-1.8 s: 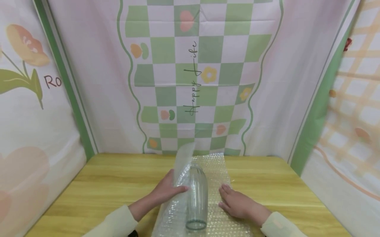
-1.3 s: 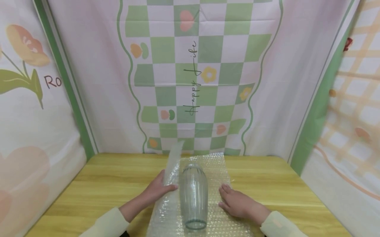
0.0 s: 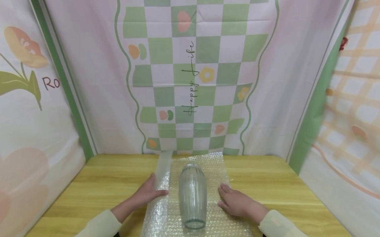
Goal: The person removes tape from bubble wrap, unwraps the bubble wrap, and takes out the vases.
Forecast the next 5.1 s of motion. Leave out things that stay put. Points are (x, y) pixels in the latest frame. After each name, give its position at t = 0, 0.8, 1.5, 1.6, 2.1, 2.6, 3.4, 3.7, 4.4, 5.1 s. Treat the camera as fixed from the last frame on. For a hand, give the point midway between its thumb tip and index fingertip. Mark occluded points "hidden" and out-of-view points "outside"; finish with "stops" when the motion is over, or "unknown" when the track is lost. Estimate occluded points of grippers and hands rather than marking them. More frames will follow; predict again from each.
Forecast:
clear bubble wrap sheet: (189, 195) (187, 194) (185, 194) (185, 194) (182, 194) stops
left hand: (168, 182) (163, 178) (157, 178) (155, 179) (149, 184) (146, 189) (141, 194) (140, 195) (140, 194) (144, 194)

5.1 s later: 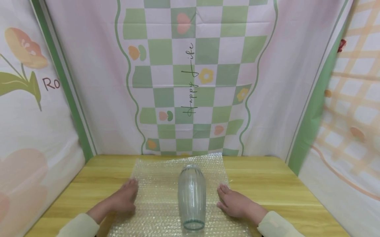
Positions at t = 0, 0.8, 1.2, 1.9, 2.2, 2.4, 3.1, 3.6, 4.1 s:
left hand: (143, 195) (149, 196) (149, 197) (150, 197) (150, 197) (150, 196) (180, 175) (196, 178) (200, 177)

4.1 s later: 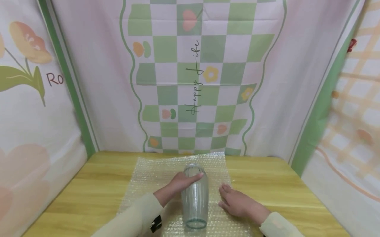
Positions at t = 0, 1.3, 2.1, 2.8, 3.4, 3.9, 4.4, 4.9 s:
ribbed glass vase: (195, 196) (191, 193) (162, 169) (124, 155) (103, 154) (95, 156) (92, 160) (91, 161)
left hand: (202, 176) (196, 174) (166, 153) (126, 143) (106, 143) (99, 147) (96, 150) unknown

